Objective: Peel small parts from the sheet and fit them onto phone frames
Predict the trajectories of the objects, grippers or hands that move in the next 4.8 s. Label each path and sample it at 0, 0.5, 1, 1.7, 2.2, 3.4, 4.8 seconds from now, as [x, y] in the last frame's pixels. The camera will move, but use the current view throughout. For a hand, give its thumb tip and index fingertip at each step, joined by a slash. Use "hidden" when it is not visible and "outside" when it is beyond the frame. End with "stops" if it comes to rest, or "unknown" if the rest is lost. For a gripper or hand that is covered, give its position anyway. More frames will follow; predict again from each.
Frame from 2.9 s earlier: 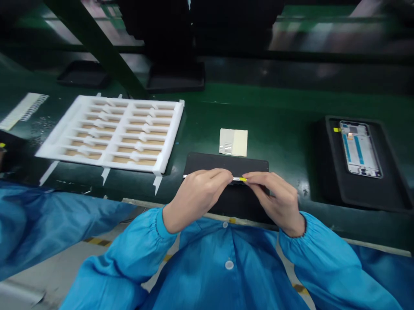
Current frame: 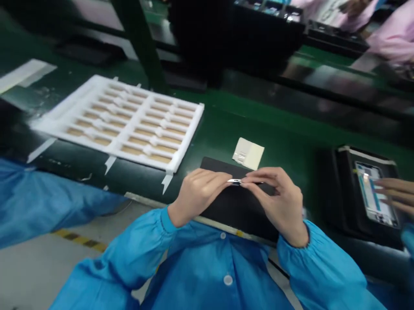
silver phone frame: [232, 181] [232, 183] [234, 185] [235, 188] [203, 177] hidden [79, 128]
silver phone frame: [373, 193] [373, 193] [373, 193] [373, 193] hidden [360, 183] [247, 184]
black tray with tape strip: [370, 196] [370, 196] [370, 196] [370, 196] [370, 196] [370, 196] [242, 94]
left hand: [230, 182]/[231, 178] [225, 182]/[230, 181] [225, 184]/[231, 183] [225, 188]/[230, 187] [185, 172]/[194, 171] [239, 190]/[246, 187] [251, 171]/[256, 168]
right hand: [247, 183]/[254, 175] [237, 182]/[235, 176] [241, 188]/[235, 183] [242, 195]/[235, 187] [286, 178]/[287, 170] [353, 186]/[378, 186] [262, 107]/[259, 104]

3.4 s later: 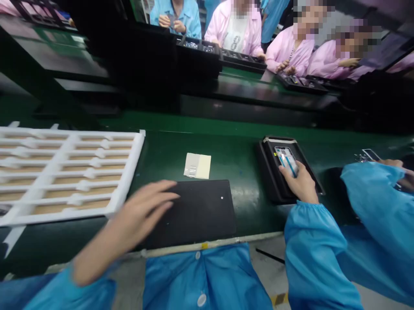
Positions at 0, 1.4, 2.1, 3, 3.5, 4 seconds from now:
silver phone frame: [287, 162] [204, 197] [202, 207] [200, 204] [201, 199] [202, 203]
black tray with tape strip: [290, 168] [174, 117] [158, 116] stops
left hand: [186, 209]/[194, 202] [196, 185]/[204, 180] [201, 193]/[202, 190] [202, 192]/[203, 188] [195, 200]/[198, 199] [204, 205]/[208, 204]
right hand: [280, 168]/[294, 161] [197, 124]/[195, 122] [194, 166]/[194, 169] [196, 156]/[201, 159] [226, 188]/[225, 181] [216, 203]/[214, 199]

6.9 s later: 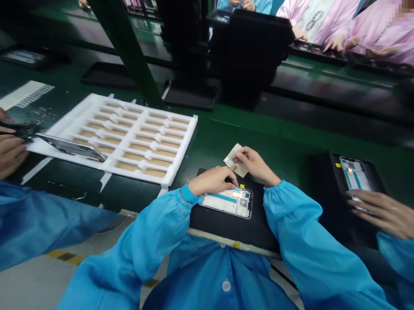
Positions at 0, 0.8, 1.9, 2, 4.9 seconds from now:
silver phone frame: [226, 200] [233, 198] [232, 205] [233, 205] [97, 136]
left hand: [234, 187]/[238, 187] [230, 201]/[236, 191] [225, 208]/[231, 205] [224, 209]/[231, 206] [97, 130]/[93, 123]
right hand: [234, 152]/[237, 156] [252, 197]/[248, 187] [246, 211]/[235, 199] [247, 213]/[235, 202] unknown

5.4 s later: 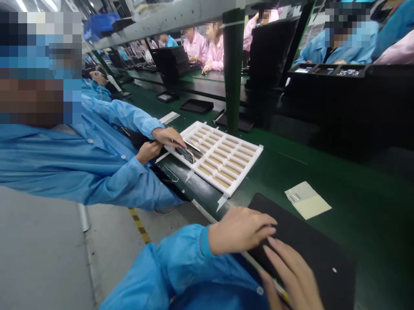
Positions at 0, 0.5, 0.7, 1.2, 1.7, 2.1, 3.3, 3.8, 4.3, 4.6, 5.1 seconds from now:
silver phone frame: outside outside outside outside [367, 248] [310, 233] [295, 245] [298, 245] [293, 230] [295, 229] [301, 230]
plain black tray: outside outside outside outside outside outside [297, 139] stops
pale yellow parts sheet: [308, 201] [308, 201] [308, 201] [308, 201] [308, 201] [308, 201] [299, 195] [304, 200] stops
left hand: [272, 227]/[277, 223] [288, 226]/[281, 233] [294, 229]/[286, 238] [320, 252]/[317, 256] [378, 264]/[363, 240] [307, 216]/[306, 222] [303, 233]/[298, 225] [301, 232]/[298, 227] [284, 225]/[291, 226] [298, 236]/[302, 235] [299, 230]/[301, 230]
right hand: [270, 269]/[268, 249] [266, 256]/[265, 248] [268, 262]/[271, 244] outside [407, 294]/outside outside [301, 198]/[297, 203] [311, 188]/[311, 191] unknown

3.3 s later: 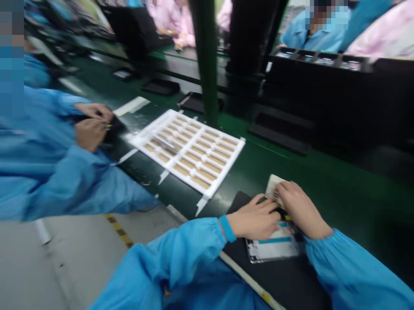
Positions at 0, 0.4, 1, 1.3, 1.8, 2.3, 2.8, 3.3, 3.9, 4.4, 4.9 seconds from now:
silver phone frame: [274, 241] [274, 244] [275, 239] [292, 246] [303, 249] [309, 244] [299, 233] [260, 229] [257, 236] [260, 239] [262, 234]
left hand: [281, 230]/[277, 221] [280, 229]/[277, 223] [265, 228]/[271, 227] [278, 242]/[282, 239] [279, 234]/[280, 233] [282, 229]/[281, 228] [273, 227]/[284, 227] [264, 213]/[269, 214] [264, 220]/[267, 220] [267, 222]/[271, 221] [258, 227]/[265, 222]
right hand: [279, 194]/[276, 199] [289, 184]/[289, 186] unknown

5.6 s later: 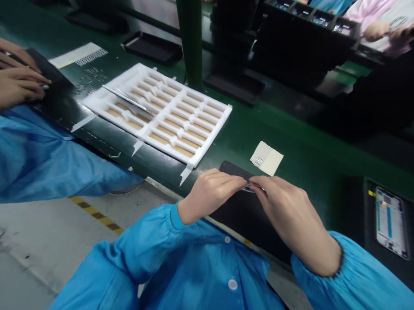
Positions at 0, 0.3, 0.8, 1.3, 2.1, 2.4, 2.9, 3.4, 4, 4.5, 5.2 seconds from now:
tiny silver part: hidden hidden hidden hidden hidden [241, 207] [247, 212] [254, 216] [262, 210] hidden hidden
right hand: [259, 187]/[249, 184] [261, 186]/[249, 185] [260, 182]/[249, 182] [255, 199]/[249, 187] [255, 188]/[251, 187] [261, 189]/[259, 186] [252, 216]/[249, 210] [256, 215]/[260, 212] [262, 214]/[268, 207] [259, 192]/[255, 185] [255, 196]/[252, 184]

